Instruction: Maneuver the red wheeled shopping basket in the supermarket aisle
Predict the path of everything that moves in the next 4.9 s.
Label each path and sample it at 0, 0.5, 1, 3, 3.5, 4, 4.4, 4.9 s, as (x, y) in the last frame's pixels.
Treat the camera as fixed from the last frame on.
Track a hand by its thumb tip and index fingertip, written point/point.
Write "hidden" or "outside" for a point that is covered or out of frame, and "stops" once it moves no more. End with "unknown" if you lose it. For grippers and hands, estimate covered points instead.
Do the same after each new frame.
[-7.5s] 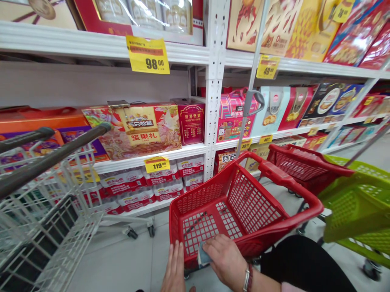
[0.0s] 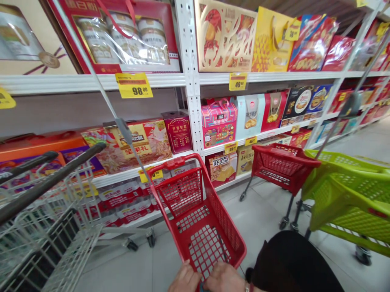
red wheeled shopping basket: (198, 221) (192, 228) (192, 225) (192, 222) (192, 223) (194, 223) (194, 222) (190, 224)
gray-blue cleaning cloth: (204, 288) (229, 270) hidden hidden (237, 258) (235, 268) (234, 277) (229, 276)
right hand: (204, 289)/(210, 288) (233, 269)/(228, 268) (205, 285)/(210, 287) (204, 289)/(213, 287) (239, 253)/(238, 253) (204, 289)/(216, 288) (236, 278)/(240, 278) (229, 273)/(233, 278)

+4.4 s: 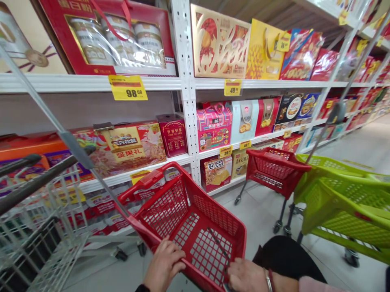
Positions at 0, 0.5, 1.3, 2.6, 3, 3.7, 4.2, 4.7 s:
red wheeled shopping basket: (188, 229) (184, 231) (176, 224) (172, 223) (169, 221) (170, 223) (174, 223) (175, 221)
gray-blue cleaning cloth: (228, 286) (222, 286) (202, 263) (217, 252) (196, 250) (193, 252) (210, 253) (201, 249)
left hand: (186, 264)/(185, 257) (183, 266)/(181, 261) (186, 259)/(187, 251) (190, 252)/(191, 244) (189, 249)/(190, 242) (188, 248)/(190, 241) (189, 250)/(192, 244) (185, 247)/(187, 238)
right hand: (230, 288)/(234, 288) (223, 282)/(226, 288) (207, 269)/(203, 261) (222, 257)/(216, 251) (199, 254)/(199, 250) (197, 255)/(197, 252) (216, 253)/(211, 252) (205, 247)/(203, 248)

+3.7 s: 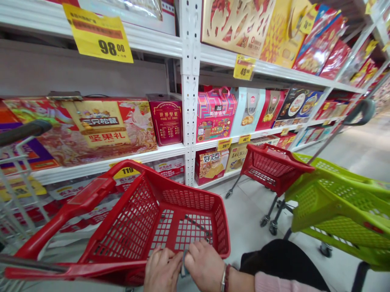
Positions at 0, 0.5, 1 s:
gray-blue cleaning cloth: (185, 263) (205, 264) (195, 258)
right hand: (189, 266)/(190, 263) (212, 262)/(207, 263) (200, 256)/(198, 258)

